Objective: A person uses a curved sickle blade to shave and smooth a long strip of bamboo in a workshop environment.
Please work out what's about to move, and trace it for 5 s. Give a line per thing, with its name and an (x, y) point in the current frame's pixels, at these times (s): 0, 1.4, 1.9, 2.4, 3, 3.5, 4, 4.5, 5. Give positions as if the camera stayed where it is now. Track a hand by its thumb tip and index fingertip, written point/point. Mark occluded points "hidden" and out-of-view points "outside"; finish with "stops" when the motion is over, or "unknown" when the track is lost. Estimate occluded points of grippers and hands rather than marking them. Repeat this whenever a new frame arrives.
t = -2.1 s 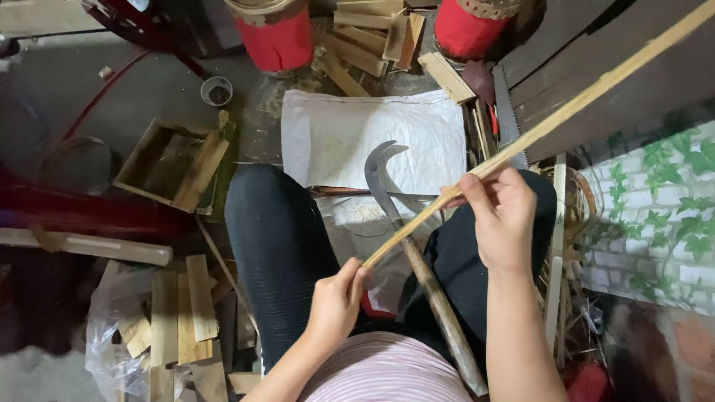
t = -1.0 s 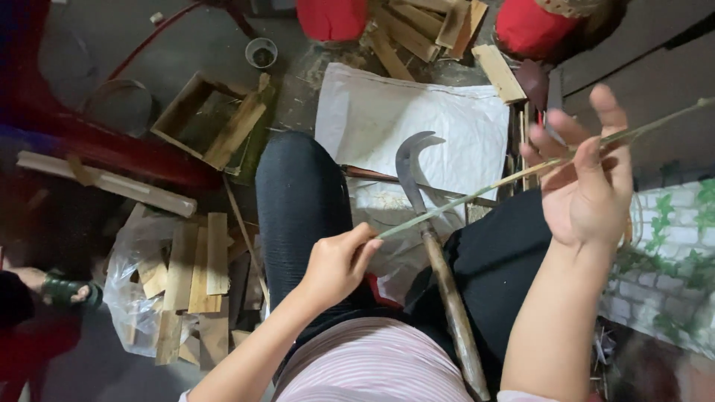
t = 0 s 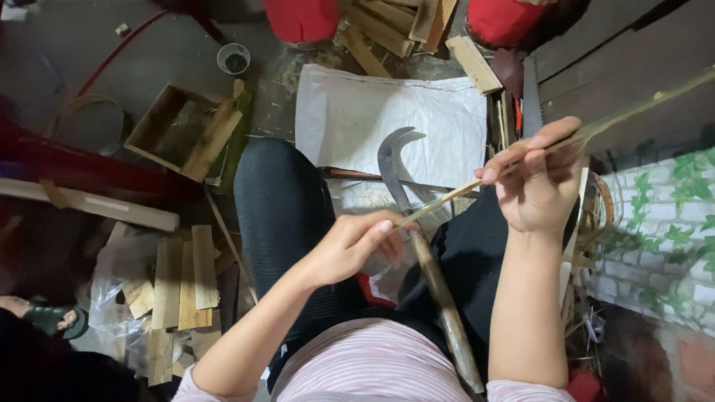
long bamboo strip: (547, 150) (522, 118) (396, 149) (389, 162) (369, 168) (375, 177) (378, 179) (373, 176) (387, 173)
thin bamboo sliver: hidden hidden hidden hidden hidden hidden (379, 249) (414, 256) (424, 259)
left hand: (391, 225)/(415, 231) (402, 236)/(399, 247) (375, 205)/(385, 224) (333, 136)/(341, 137) (381, 119)/(383, 99) (379, 129)/(393, 110) (387, 126)/(395, 110) (385, 127)/(388, 117) (399, 127)/(402, 116)
right hand: (536, 156)/(532, 150) (519, 132)/(512, 104) (418, 178)/(411, 162) (377, 199)/(373, 181) (372, 229)/(370, 226) (364, 236)/(375, 236) (379, 231)/(380, 237) (404, 214)/(410, 230) (414, 210)/(413, 235)

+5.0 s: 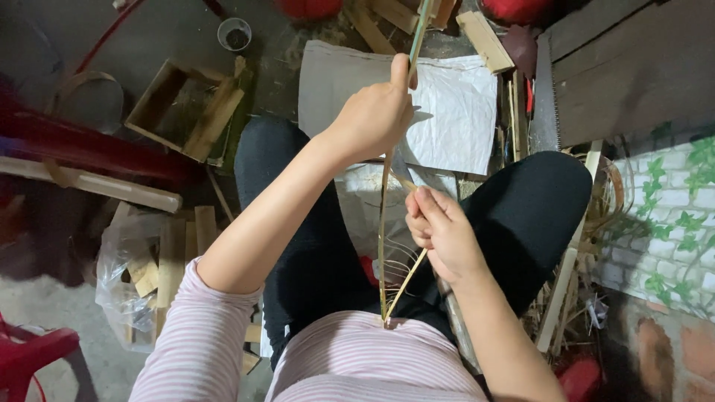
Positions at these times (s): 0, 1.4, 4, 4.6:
long bamboo strip: (391, 151) (398, 147) (252, 67) (346, 108)
thin bamboo sliver: (428, 240) (473, 218) (665, 163) hidden
left hand: (406, 102)/(409, 90) (442, 94)/(434, 79) outside outside
right hand: (418, 190)/(416, 215) (491, 169)/(488, 198) (684, 207)/(672, 213) (383, 191)/(415, 202)

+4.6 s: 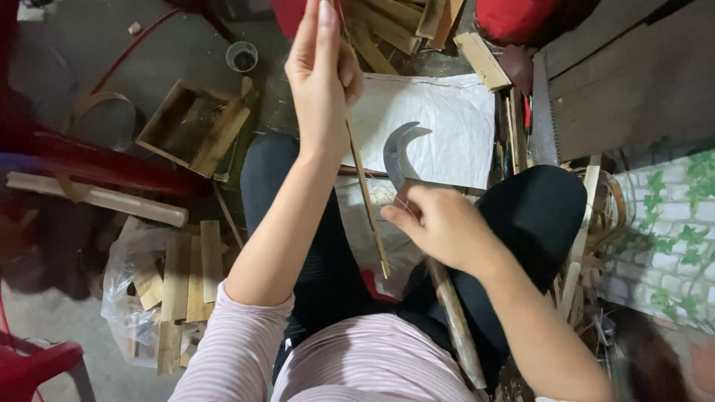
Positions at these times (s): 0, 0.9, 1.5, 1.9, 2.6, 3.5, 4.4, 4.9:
long bamboo strip: (351, 134) (350, 156) (375, 156) (379, 162) (367, 163) (377, 184) (346, 168) (355, 176)
left hand: (327, 21)/outside (340, 62)/(335, 27) (347, 27)/(372, 48) (358, 42)/(369, 66) (344, 36)/(351, 67) (381, 89)/(385, 94) (315, 65)/(322, 102) (340, 79)/(346, 114)

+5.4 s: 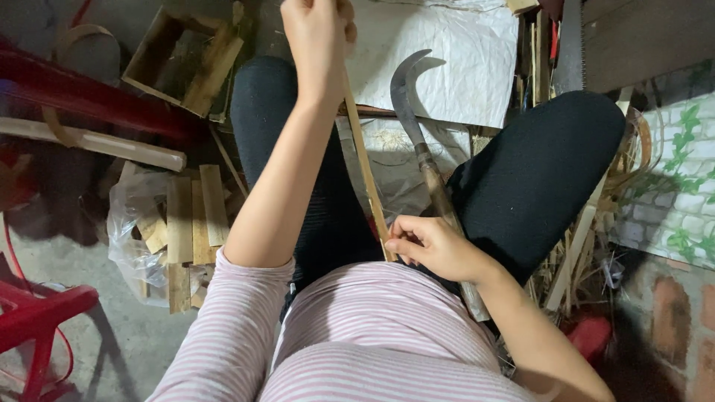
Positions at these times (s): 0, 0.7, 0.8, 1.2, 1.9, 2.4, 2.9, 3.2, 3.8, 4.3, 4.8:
long bamboo strip: (352, 112) (463, 57) (453, 49) (420, 21) (473, 39) (472, 35) (499, 39) (487, 44) (481, 46) (441, 26) (428, 26)
left hand: outside/(328, 20) (448, 150)/(451, 122) (442, 144)/(443, 120) (426, 124)/(423, 106) (442, 171)/(441, 154) (445, 172)/(442, 145) (427, 168)/(427, 162) (428, 169)/(428, 170) (422, 165)/(427, 169) (429, 158)/(420, 174) (433, 160)/(428, 174)
right hand: (387, 245)/(397, 256) (442, 166)/(449, 187) (442, 161)/(448, 179) (436, 137)/(444, 155) (658, 70)/(658, 77) (515, 129)/(510, 123) (452, 114)/(454, 120) (454, 110)/(453, 119) (444, 111)/(431, 124) (422, 123)/(435, 135) (418, 134)/(441, 150)

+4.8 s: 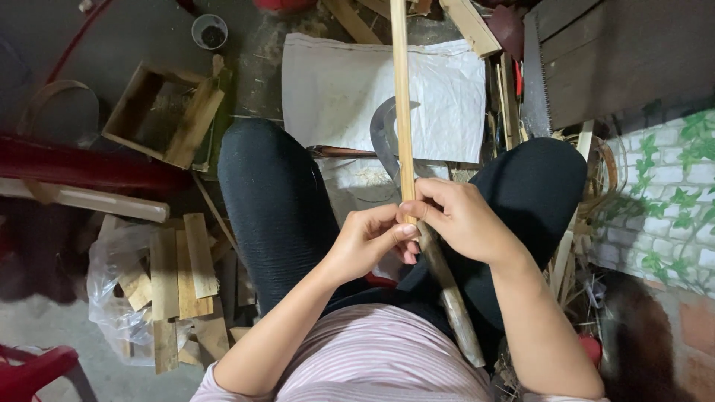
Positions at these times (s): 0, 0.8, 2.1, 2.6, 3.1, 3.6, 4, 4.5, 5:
long bamboo strip: (402, 106) (418, 105) (432, 93) (397, 117) (413, 103) (531, 94) (366, 181) (361, 121) (336, 103)
curved sickle with wooden handle: (426, 232) (426, 232) (426, 232) (426, 232) (426, 232) (426, 232) (426, 232) (426, 232) (409, 208)
thin bamboo sliver: hidden hidden hidden hidden (550, 218) (599, 126) hidden hidden hidden
left hand: (416, 226)/(412, 239) (394, 207)/(396, 221) (373, 224)/(372, 239) (400, 150)/(402, 175) (391, 167)/(391, 178) (433, 182)/(418, 198) (362, 202)/(359, 206) (357, 139)/(359, 164) (321, 150)/(339, 170)
right hand: (400, 203)/(423, 215) (413, 197)/(417, 224) (431, 102)/(429, 121) (407, 131)/(406, 144) (437, 139)/(443, 163) (570, 119)/(600, 132) (656, 246)/(660, 248) (606, 186)/(619, 176) (394, 189)/(410, 166)

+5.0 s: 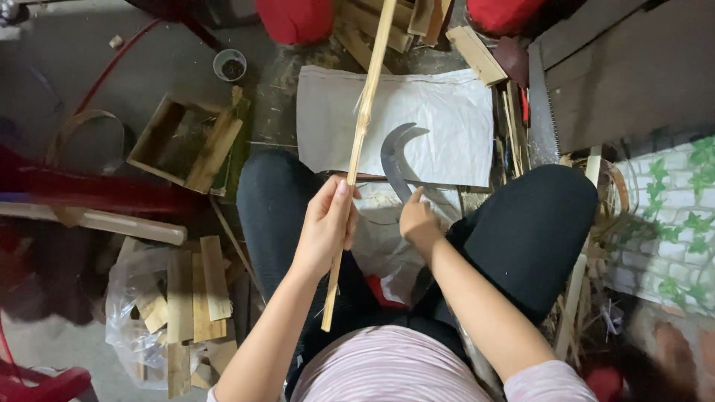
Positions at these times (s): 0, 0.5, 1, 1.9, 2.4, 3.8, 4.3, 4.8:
long bamboo strip: (359, 140) (318, 144) (411, 163) (409, 168) (414, 174) (415, 171) (415, 167) (422, 175)
curved sickle with wooden handle: (427, 237) (435, 223) (462, 264) (491, 265) (492, 278) (526, 252) (494, 296) (520, 277)
left hand: (344, 184)/(361, 202) (310, 182)/(323, 202) (370, 208)/(376, 239) (352, 228)/(361, 262) (357, 234)/(359, 270) (359, 252)/(350, 287) (355, 254)/(351, 288) (351, 270)/(337, 308)
right hand: (407, 214)/(423, 191) (450, 200)/(435, 206) (440, 270)/(448, 250) (459, 282)/(472, 256) (460, 293)/(475, 264) (472, 271)/(489, 249) (450, 302)/(456, 273) (469, 278)/(482, 246)

